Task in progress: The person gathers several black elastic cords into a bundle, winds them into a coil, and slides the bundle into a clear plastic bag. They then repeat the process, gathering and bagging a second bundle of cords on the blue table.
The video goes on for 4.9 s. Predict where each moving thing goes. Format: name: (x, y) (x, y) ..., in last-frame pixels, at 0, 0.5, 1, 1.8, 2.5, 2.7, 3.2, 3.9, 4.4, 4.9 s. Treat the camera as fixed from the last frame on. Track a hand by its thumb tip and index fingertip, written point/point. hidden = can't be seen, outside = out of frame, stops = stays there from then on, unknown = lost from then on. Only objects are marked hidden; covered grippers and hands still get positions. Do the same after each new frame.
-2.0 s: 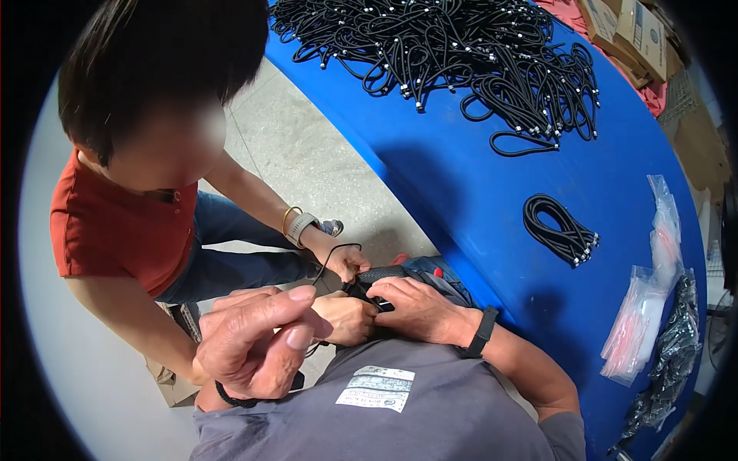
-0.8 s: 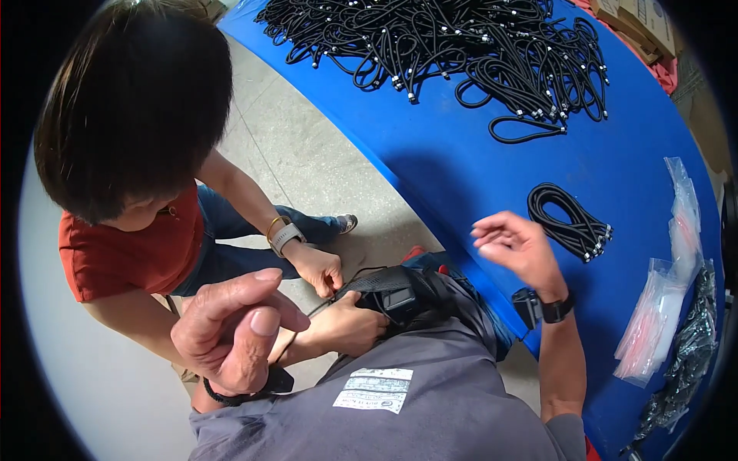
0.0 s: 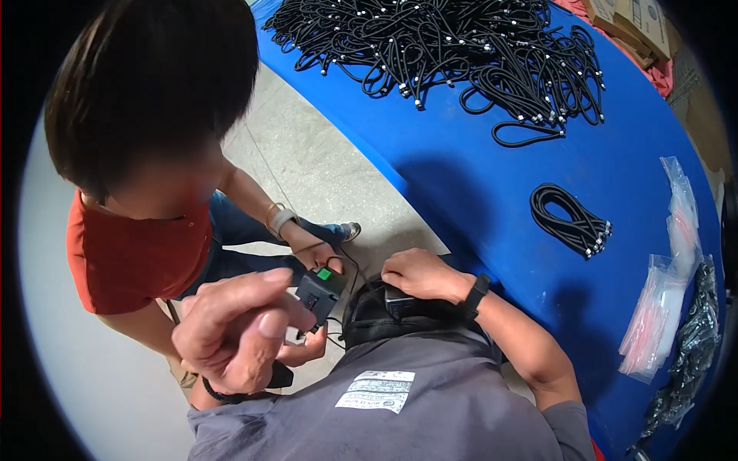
black electronic box with cables: (317, 295) (317, 295) (317, 295) (315, 231) (329, 233) (324, 229) (325, 233) (334, 228) (341, 224) (356, 225)
left hand: (271, 311)/(279, 266) (183, 387)/(185, 315) (164, 398)/(181, 336) (206, 401)/(245, 344) (330, 371)/(326, 346) (352, 332)/(341, 318) (369, 333)/(363, 320) (375, 338)/(368, 328) stops
right hand: (386, 280)/(390, 275) (378, 273)/(385, 268) (343, 306)/(354, 291) (366, 274)/(368, 238) (384, 267)/(372, 233) (390, 261)/(375, 226) (405, 262)/(385, 228) (411, 253)/(391, 229) (416, 252)/(392, 230) (413, 257)/(391, 229)

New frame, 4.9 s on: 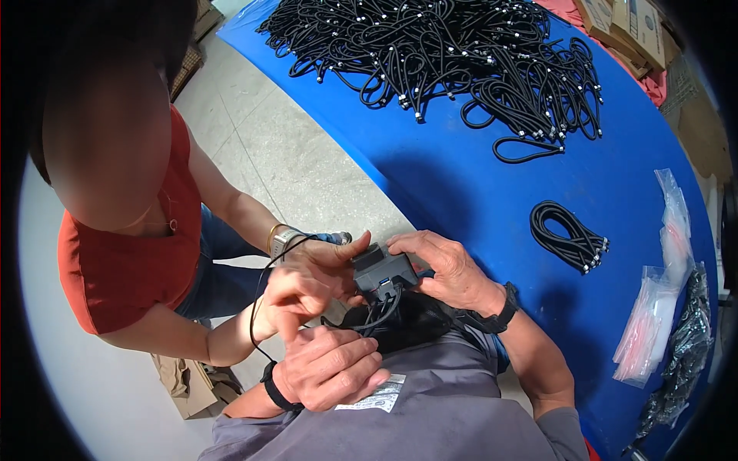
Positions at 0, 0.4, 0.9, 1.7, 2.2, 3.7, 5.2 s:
black electronic box with cables: (384, 272) (383, 273) (384, 275) (386, 274) (377, 269) (365, 297) (348, 297)
left hand: (385, 366)/(378, 355) (383, 373)/(373, 362) (379, 365)/(368, 357) (332, 311)/(333, 306) (365, 366)/(379, 350) (344, 271)/(337, 249) (342, 415)/(352, 403)
right hand: (414, 277)/(394, 250) (411, 278)/(394, 248) (407, 279)/(393, 250) (411, 280)/(394, 251) (402, 277)/(387, 245) (384, 298)/(367, 273) (380, 296)/(359, 266)

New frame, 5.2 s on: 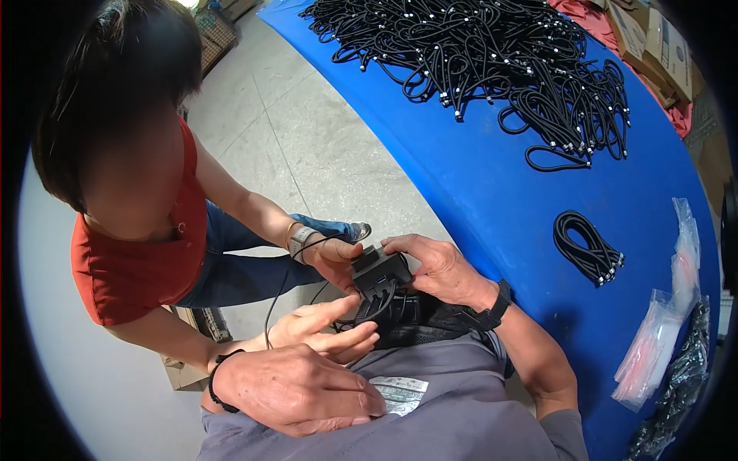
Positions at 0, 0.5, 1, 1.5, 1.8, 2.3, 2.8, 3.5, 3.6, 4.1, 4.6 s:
black electronic box with cables: (381, 272) (381, 273) (389, 279) (390, 300) (387, 319) (389, 285) hidden hidden hidden hidden hidden
left hand: (355, 396)/(367, 383) (332, 430)/(373, 394) (352, 275)/(393, 289) (347, 343)/(370, 341) (343, 396)/(369, 384) (355, 348)/(380, 340) (380, 315)/(403, 305) (378, 308)/(404, 300) (381, 306)/(405, 299) (398, 302)/(412, 293) (379, 297)/(379, 291)
right hand: (403, 282)/(387, 248) (408, 281)/(387, 251) (408, 284)/(387, 254) (399, 300)/(380, 271) (406, 306)/(384, 266) (416, 302)/(405, 270) (405, 297)/(395, 284) (386, 284)/(384, 283) (390, 285)/(389, 281) (386, 311)/(371, 302) (401, 314)/(393, 288)

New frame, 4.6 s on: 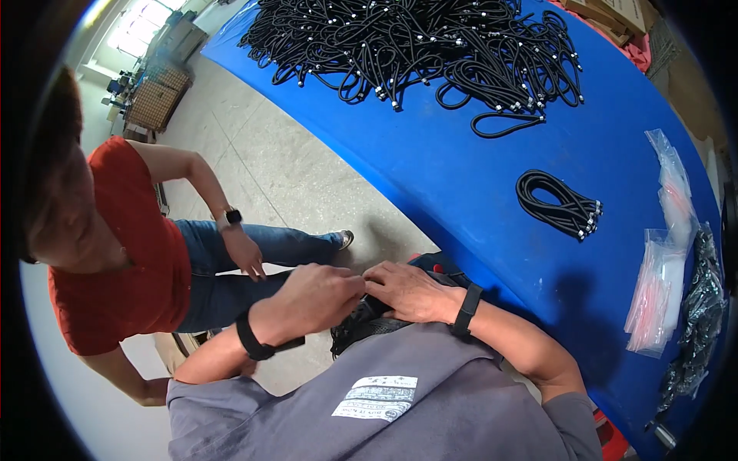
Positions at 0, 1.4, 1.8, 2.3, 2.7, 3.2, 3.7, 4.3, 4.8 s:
bundle of black elastic cords: (558, 204) (558, 204) (547, 197) (545, 206) (597, 233) (602, 217) (605, 218) (594, 198) (593, 204)
left hand: (351, 300)/(350, 293) (513, 180)/(511, 167) (526, 179)/(528, 167) (527, 172)/(530, 165) (598, 199)/(623, 196) (593, 214)/(632, 197) (592, 220)/(621, 187) (582, 208)/(591, 189) (588, 210)/(594, 206)
right hand: (383, 312)/(369, 288) (506, 260)/(513, 244) (561, 279)/(565, 272) (570, 275)/(571, 268) (593, 234)/(618, 221) (596, 227)/(613, 219) (601, 233)/(632, 215) (594, 222)/(621, 211) (588, 222)/(613, 219)

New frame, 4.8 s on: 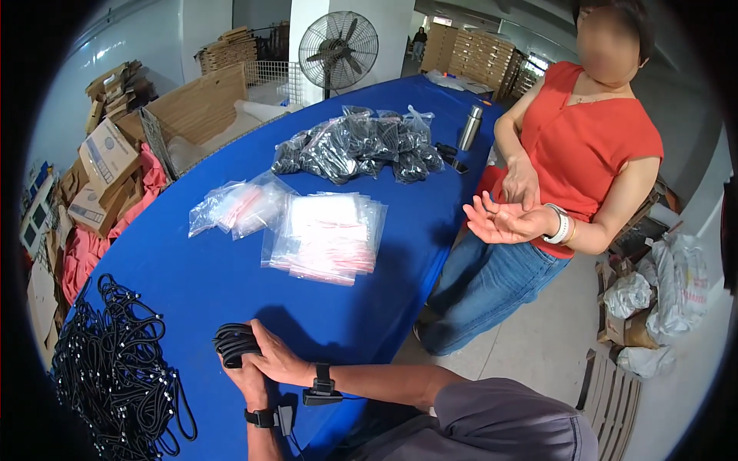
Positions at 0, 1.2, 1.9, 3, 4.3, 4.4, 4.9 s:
bundle of black elastic cords: (235, 342) (234, 338) (234, 341) (234, 338) (215, 330) (216, 333) (219, 341)
left hand: (243, 344)/(239, 337) (231, 337)/(233, 329) (231, 334)/(236, 329) (244, 338)/(242, 328) (215, 378)/(204, 360) (218, 379)/(205, 361) (206, 377)/(184, 359)

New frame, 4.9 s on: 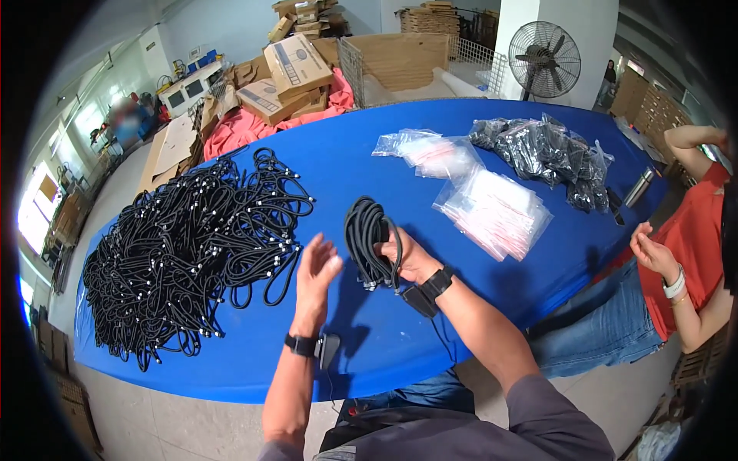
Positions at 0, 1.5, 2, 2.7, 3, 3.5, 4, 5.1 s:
bundle of black elastic cords: (371, 240) (357, 257) (347, 256) (361, 265) (365, 264) (366, 265) (368, 267) (371, 267)
left hand: (342, 259)/(324, 238) (359, 244)/(345, 219) (341, 240)/(328, 216) (368, 263)/(351, 227) (369, 268)/(354, 228) (375, 267)/(354, 227) (373, 272)/(360, 230) (365, 269)/(359, 233)
right hand: (370, 245)/(361, 236) (388, 236)/(383, 223) (386, 245)/(376, 239) (374, 262)/(370, 238) (380, 253)/(375, 232) (373, 252)/(370, 237) (375, 242)/(374, 237) (382, 245)/(384, 232)

